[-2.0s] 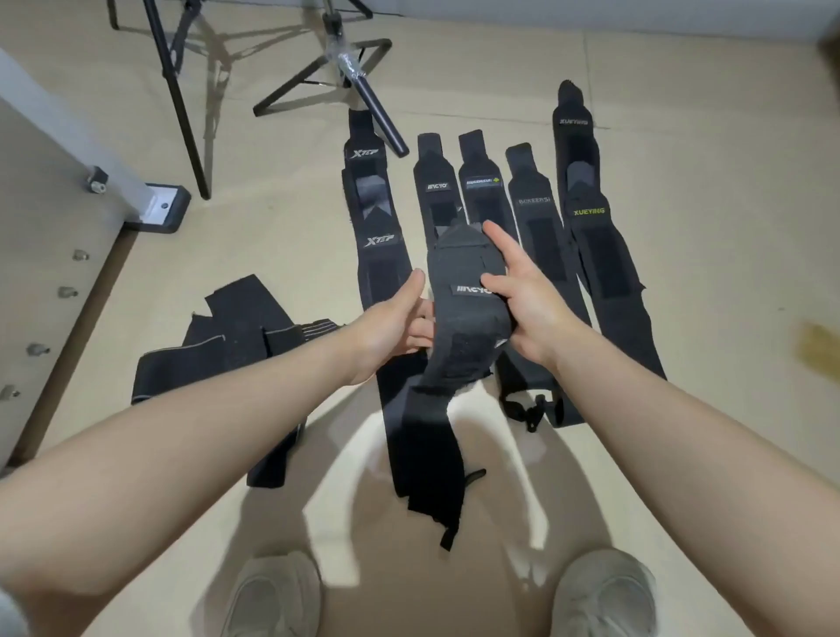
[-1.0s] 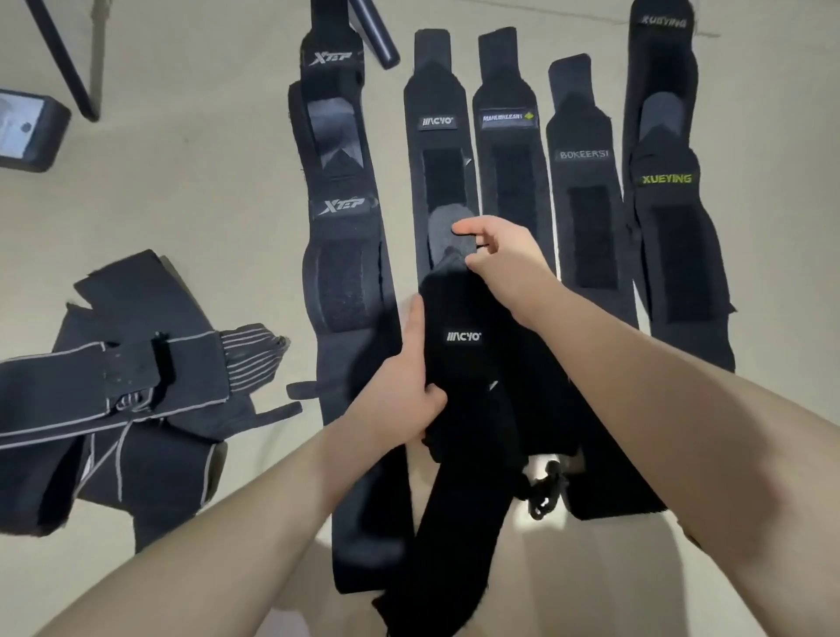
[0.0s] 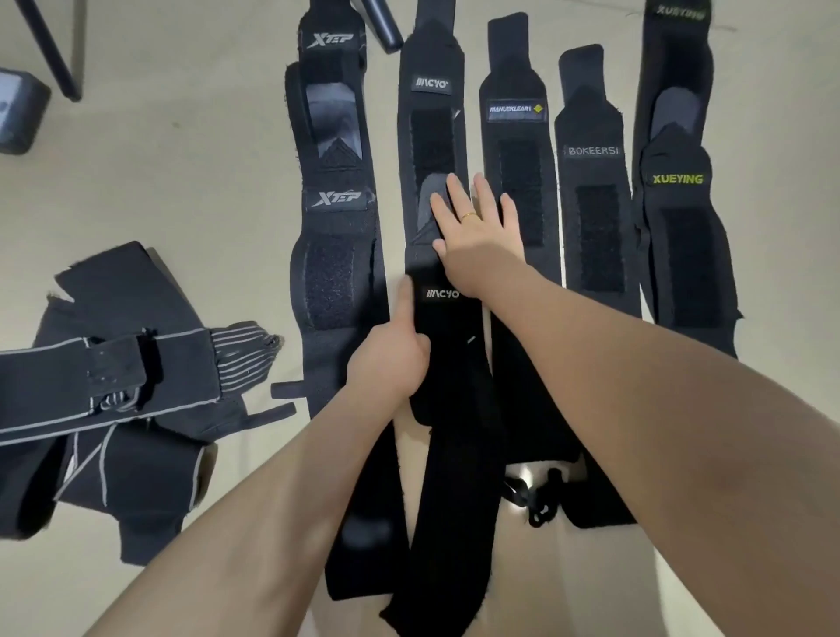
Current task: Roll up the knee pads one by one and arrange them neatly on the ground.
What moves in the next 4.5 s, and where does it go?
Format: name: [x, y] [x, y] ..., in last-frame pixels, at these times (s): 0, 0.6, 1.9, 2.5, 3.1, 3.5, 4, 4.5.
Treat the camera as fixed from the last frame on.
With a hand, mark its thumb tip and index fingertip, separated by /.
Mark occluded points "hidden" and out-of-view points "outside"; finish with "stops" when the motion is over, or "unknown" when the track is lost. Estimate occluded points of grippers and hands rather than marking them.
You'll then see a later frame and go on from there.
black INCYO wrap: [457, 394] [447, 440] [368, 478] stops
gray-edged wrap with striped end: [112, 381] [112, 381] [133, 384] [122, 382] [146, 377] [178, 371] [194, 363] [202, 401]
left hand: [417, 327]/[402, 269] [447, 428]/[445, 430] [61, 458]/[114, 418] [110, 456]/[139, 405] [108, 453]/[156, 391] [183, 413]/[175, 350] [74, 353]/[79, 316] [25, 400]/[52, 384]
right hand: [440, 234]/[441, 188] [451, 390]/[450, 339] [165, 466]/[175, 448] [135, 475]/[135, 464] [171, 472]/[162, 499] [224, 447]/[246, 432] [163, 412]/[178, 398] [151, 416]/[77, 392]

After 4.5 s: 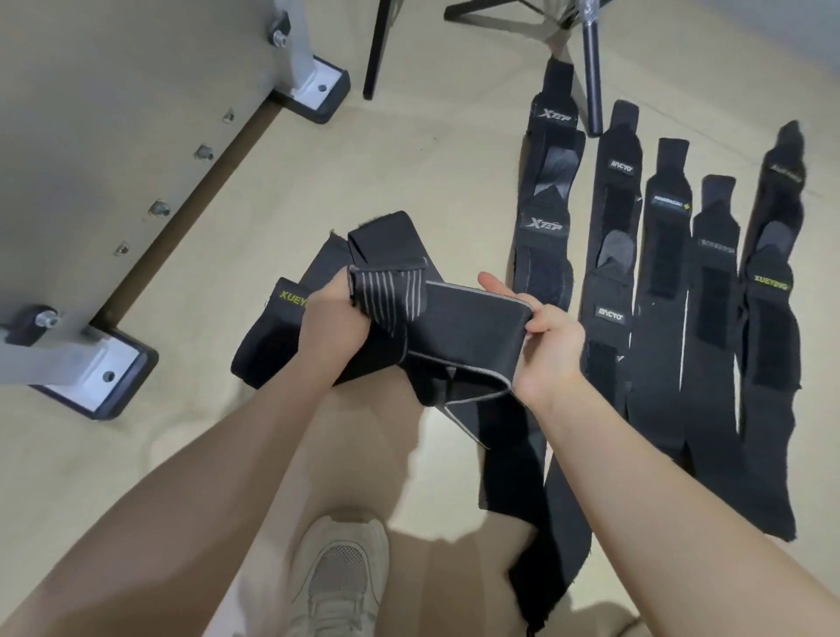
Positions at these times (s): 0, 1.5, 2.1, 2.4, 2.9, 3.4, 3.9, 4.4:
gray-edged wrap with striped end: [453, 335] [806, 401] [763, 395] outside outside outside outside outside
left hand: [350, 297]/[360, 293] [763, 238]/[762, 247] [549, 454]/[541, 438] [582, 440]/[571, 413] outside outside outside outside
right hand: [518, 325]/[487, 298] outside/[821, 435] [815, 390]/[821, 368] outside outside outside outside outside

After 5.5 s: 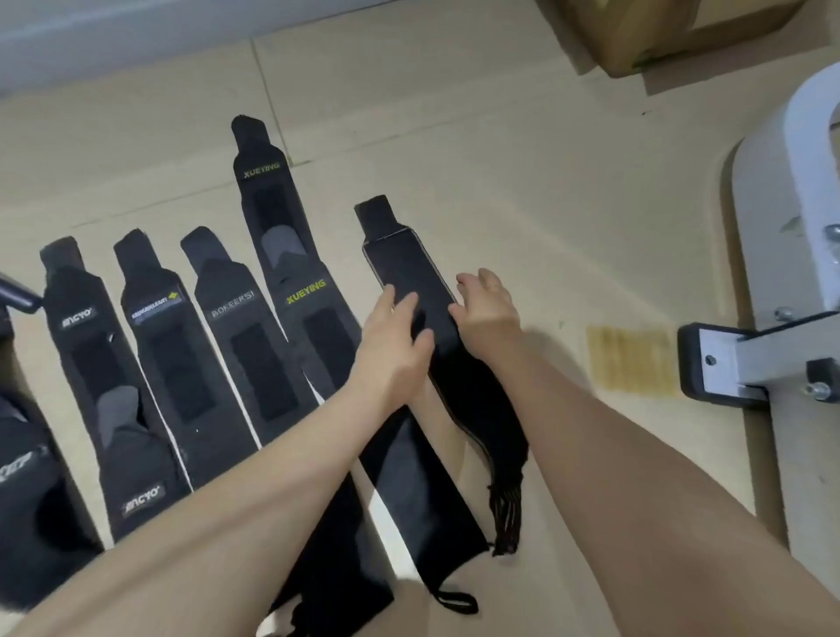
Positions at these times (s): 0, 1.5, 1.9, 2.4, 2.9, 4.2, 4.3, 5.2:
gray-edged wrap with striped end: [444, 348] [422, 312] stops
left hand: [425, 323]/[409, 285] [210, 618]/[221, 527] outside outside outside outside outside outside
right hand: [453, 306]/[455, 281] [278, 605]/[253, 595] outside outside outside outside outside outside

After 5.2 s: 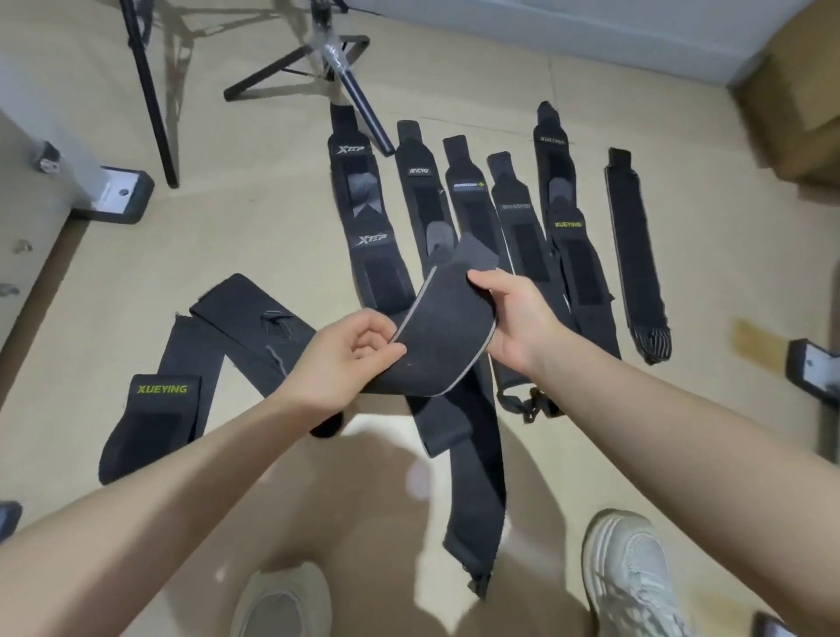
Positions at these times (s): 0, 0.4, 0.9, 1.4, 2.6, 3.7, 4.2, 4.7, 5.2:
gray-edged wrap with striped end: [427, 341] [621, 341] outside [700, 371] [662, 376] [677, 363] [665, 353] stops
left hand: [401, 346]/[397, 347] [628, 284]/[630, 278] outside [688, 334]/[698, 333] [658, 320]/[661, 306] [641, 396]/[651, 373] [619, 370]/[625, 358] [304, 328]/[301, 311] [192, 408]/[200, 370]
right hand: [464, 278]/[449, 264] [653, 220]/[687, 181] outside [710, 293]/[715, 294] [659, 273]/[675, 278] [722, 406]/[723, 397] [684, 382]/[672, 379] [415, 334]/[416, 346] [311, 387]/[313, 367]

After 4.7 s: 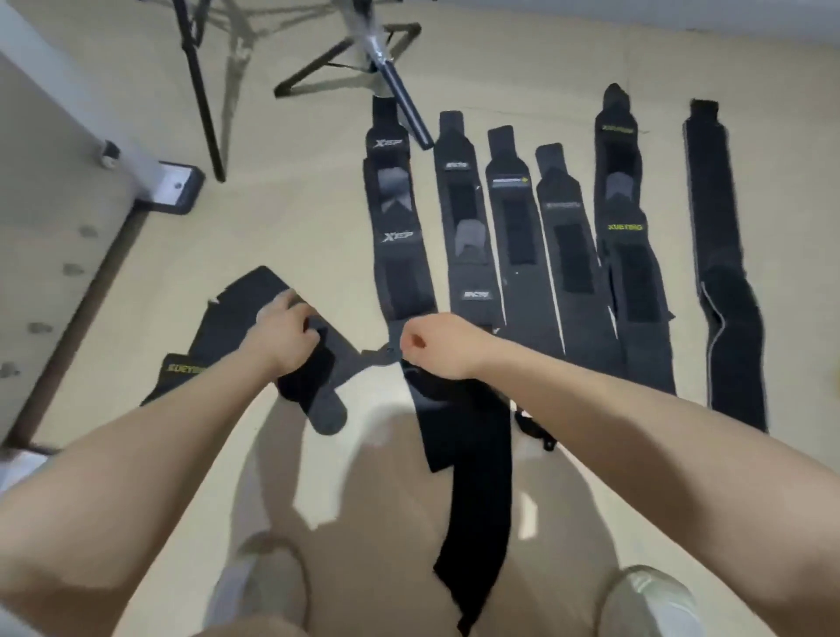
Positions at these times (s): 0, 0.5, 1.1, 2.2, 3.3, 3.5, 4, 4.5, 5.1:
black XUEYING wrap: [190, 368] [151, 387] [184, 393] [104, 316] [108, 334] [165, 332] [201, 336] [221, 327] [243, 329]
left hand: [308, 325]/[311, 307] [205, 392]/[218, 357] [199, 375]/[196, 364] [164, 260]/[179, 266] [168, 334]/[170, 301] [197, 324]/[220, 291] [227, 365]/[221, 368] [267, 330]/[257, 304] [265, 327]/[285, 258]
right hand: [411, 342]/[411, 355] [315, 384]/[323, 363] [326, 385]/[343, 370] [246, 296]/[219, 273] [215, 327]/[197, 318] [249, 310]/[231, 304] [327, 246]/[308, 233] [319, 239]/[312, 221] [354, 226]/[333, 232]

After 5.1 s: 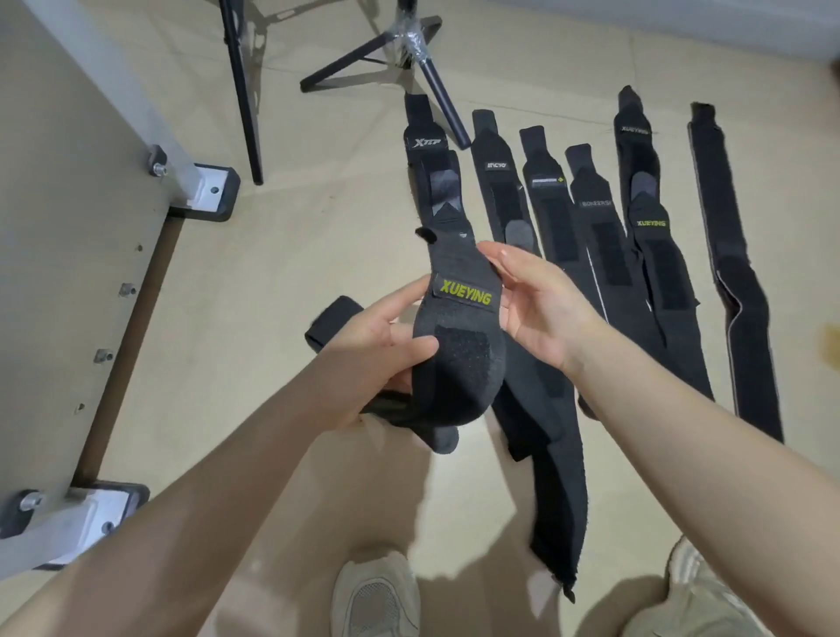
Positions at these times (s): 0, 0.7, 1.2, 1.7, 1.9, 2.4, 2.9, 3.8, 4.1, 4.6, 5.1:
black XUEYING wrap: [459, 355] [787, 373] outside [703, 355] [661, 362] [694, 377] [736, 373] [667, 381] [653, 330] [446, 261] [383, 256]
left hand: [435, 347]/[447, 279] [774, 350]/[807, 284] outside [684, 333]/[672, 262] [659, 333]/[630, 265] [688, 342]/[676, 293] [715, 342]/[707, 291] [652, 354]/[656, 308] [643, 293]/[651, 238] [412, 225]/[410, 165] [365, 271]/[356, 245]
right hand: [499, 244]/[472, 249] [817, 269]/[818, 244] outside [732, 262]/[726, 230] [675, 268]/[660, 230] [713, 312]/[702, 276] [771, 316]/[797, 266] [704, 340]/[700, 299] [679, 275]/[666, 231] [465, 207]/[457, 157] [422, 262]/[418, 236]

